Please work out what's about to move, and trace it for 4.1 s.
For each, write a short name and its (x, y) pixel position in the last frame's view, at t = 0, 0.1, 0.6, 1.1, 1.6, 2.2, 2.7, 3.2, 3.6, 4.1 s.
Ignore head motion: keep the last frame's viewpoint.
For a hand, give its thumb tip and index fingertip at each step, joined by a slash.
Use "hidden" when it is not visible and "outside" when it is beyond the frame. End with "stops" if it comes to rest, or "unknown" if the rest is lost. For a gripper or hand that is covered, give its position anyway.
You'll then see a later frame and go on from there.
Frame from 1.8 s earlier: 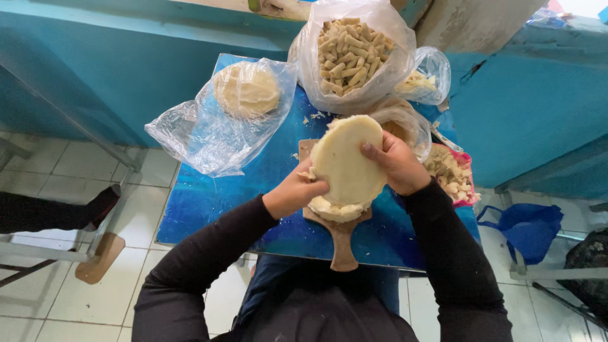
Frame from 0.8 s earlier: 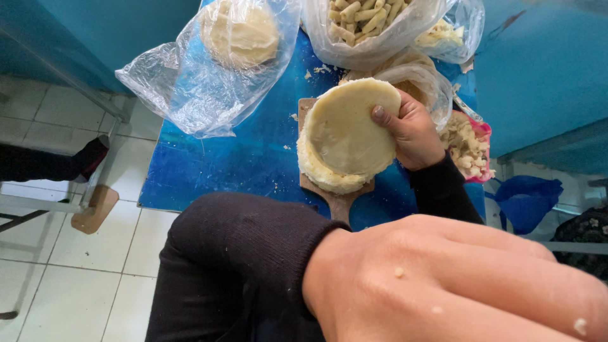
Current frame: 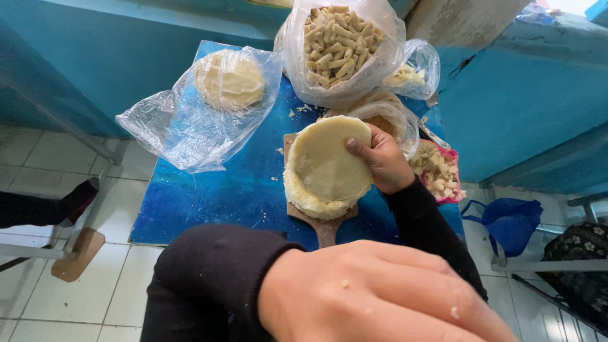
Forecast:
stack of round pastry wrappers: (332, 159) (332, 158) (331, 158) (330, 158) (329, 159) (328, 161) (328, 161) (328, 160) (345, 148) (335, 136)
left hand: outside/(470, 317) outside/(466, 318) (407, 335)/(454, 311) (375, 329)/(418, 316) (349, 334)/(392, 323) (330, 330)/(380, 317) (431, 322)/(519, 251) outside/(508, 302) (352, 149)/(352, 115) (304, 130)/(322, 123)
right hand: (351, 141)/(341, 132) (352, 141)/(342, 132) (348, 143)/(340, 130) (347, 144)/(340, 131) (344, 145)/(339, 131) (343, 146)/(338, 135) (343, 144)/(337, 132) (343, 146)/(337, 135) (353, 134)/(347, 124) (366, 126)/(355, 116)

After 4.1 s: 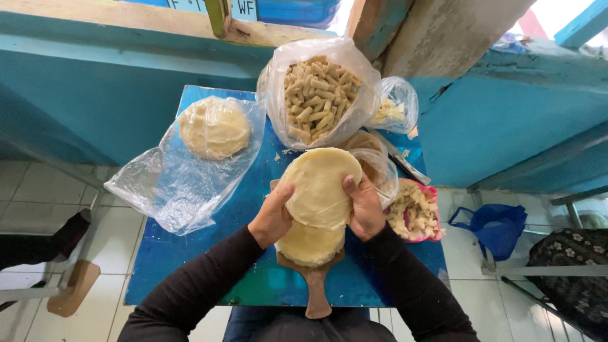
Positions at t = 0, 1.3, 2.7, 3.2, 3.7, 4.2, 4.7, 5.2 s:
stack of round pastry wrappers: (320, 186) (303, 194) (310, 194) (302, 201) (287, 187) (256, 162) (263, 166) (288, 179)
thin round pastry wrapper: hidden hidden hidden (322, 204) (357, 191) (291, 236) (300, 232) (285, 268)
left hand: (289, 185)/(307, 172) (299, 223)/(307, 194) (308, 221)/(307, 193) (301, 212)/(299, 190) (269, 189)/(274, 168) (236, 169)/(244, 149) (244, 173)/(252, 154) (263, 185)/(287, 171)
right hand: (349, 176)/(338, 164) (323, 226)/(312, 211) (321, 211)/(316, 203) (343, 188)/(334, 185) (408, 154)/(400, 157) (317, 212)/(308, 197) (322, 220)/(315, 194) (315, 219)/(316, 214)

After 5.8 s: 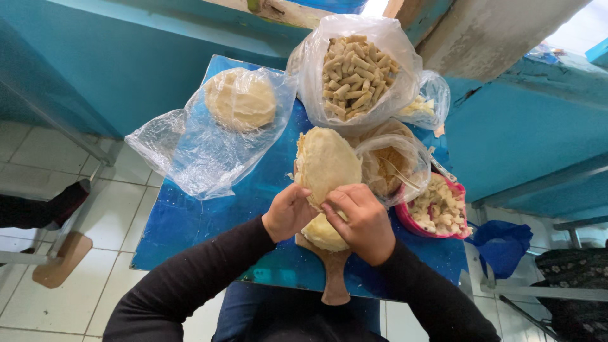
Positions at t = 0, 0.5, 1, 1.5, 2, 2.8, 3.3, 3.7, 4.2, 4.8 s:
stack of round pastry wrappers: (328, 166) (333, 167) (338, 170) (338, 166) (331, 168) (318, 166) (287, 142) (292, 142) (300, 147) (328, 168)
thin round pastry wrapper: hidden hidden hidden hidden (339, 175) (375, 163) (342, 198) (330, 210) (332, 210) (334, 226)
left hand: (307, 190)/(332, 175) (318, 205)/(337, 188) (322, 204)/(333, 173) (323, 199)/(334, 179) (322, 190)/(334, 180) (302, 166)/(315, 153) (264, 139)/(278, 126) (267, 141)/(281, 128) (273, 144)/(291, 133) (289, 153)/(326, 154)
right hand: (327, 208)/(330, 199) (329, 203)/(332, 193) (333, 198)/(333, 193) (335, 198)/(335, 193) (348, 183)/(343, 177) (396, 152)/(389, 152) (374, 191)/(362, 173) (345, 191)/(338, 181) (353, 184)/(352, 168) (353, 203)/(343, 194)

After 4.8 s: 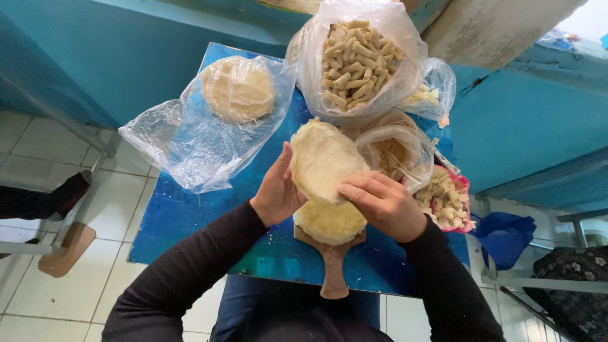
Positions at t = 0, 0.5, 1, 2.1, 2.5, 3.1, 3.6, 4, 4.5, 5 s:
stack of round pastry wrappers: (327, 161) (333, 161) (332, 161) (337, 168) stops
left hand: (286, 145)/(325, 146) (328, 196)/(338, 169) (327, 196)/(338, 174) (330, 195)/(339, 182) (318, 188)/(332, 169) (333, 201)/(340, 170) stops
right hand: (353, 198)/(342, 189) (341, 192)/(338, 183) (345, 199)/(342, 188) (344, 195)/(346, 187) (344, 203)/(343, 195) (340, 203)/(342, 192) (343, 204)/(344, 193) (345, 202)/(347, 194) (343, 205)/(345, 197) (354, 187)/(357, 181)

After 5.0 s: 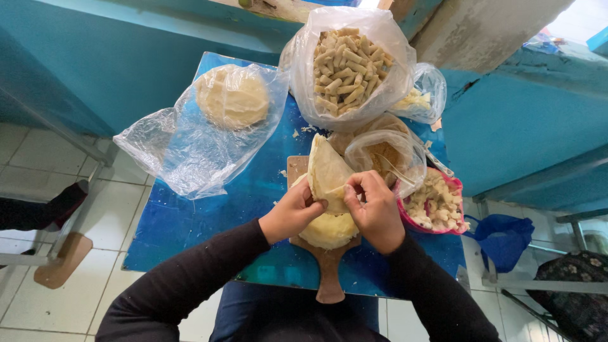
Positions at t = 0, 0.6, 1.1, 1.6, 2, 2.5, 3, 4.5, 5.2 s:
stack of round pastry wrappers: (328, 172) (328, 172) (334, 172) (335, 183) (335, 185) (332, 179) (318, 169) (255, 130) (256, 133)
thin round pastry wrapper: hidden hidden hidden hidden (344, 192) (351, 188) (387, 158) (322, 208) (322, 209)
left hand: (326, 205)/(333, 177) (323, 208)/(332, 175) (329, 204)/(338, 184) (332, 215)/(336, 177) (333, 205)/(338, 177) (330, 206)/(336, 174) (300, 178)/(308, 152) (248, 132)/(245, 113) (251, 133)/(247, 117)
right hand: (346, 190)/(349, 184) (336, 201)/(337, 191) (338, 200)/(335, 190) (342, 198)/(341, 194) (358, 180)/(358, 177) (339, 196)/(350, 181) (418, 140)/(409, 138) (326, 198)/(329, 194) (321, 187)/(312, 171)

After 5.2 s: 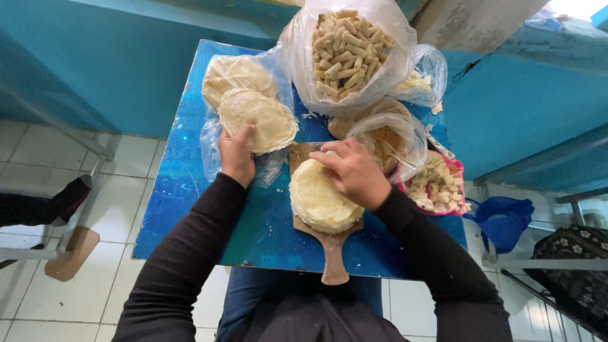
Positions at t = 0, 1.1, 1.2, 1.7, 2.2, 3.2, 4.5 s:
stack of round pastry wrappers: (257, 121) (276, 121) (283, 121) (292, 129) (306, 140) (329, 180) (267, 122)
thin round pastry wrapper: hidden hidden hidden hidden hidden (360, 152) (327, 191)
left hand: (252, 121)/(247, 105) (268, 130)/(265, 114) (271, 134)/(274, 117) (280, 137)/(288, 122) (296, 152)/(307, 140) (313, 170)/(327, 162) (247, 120)/(264, 107)
right hand: (323, 173)/(314, 157) (312, 188)/(307, 167) (315, 197)/(312, 172) (324, 217)/(327, 211) (321, 198)/(330, 178) (369, 128)/(377, 130) (340, 183)/(337, 163)

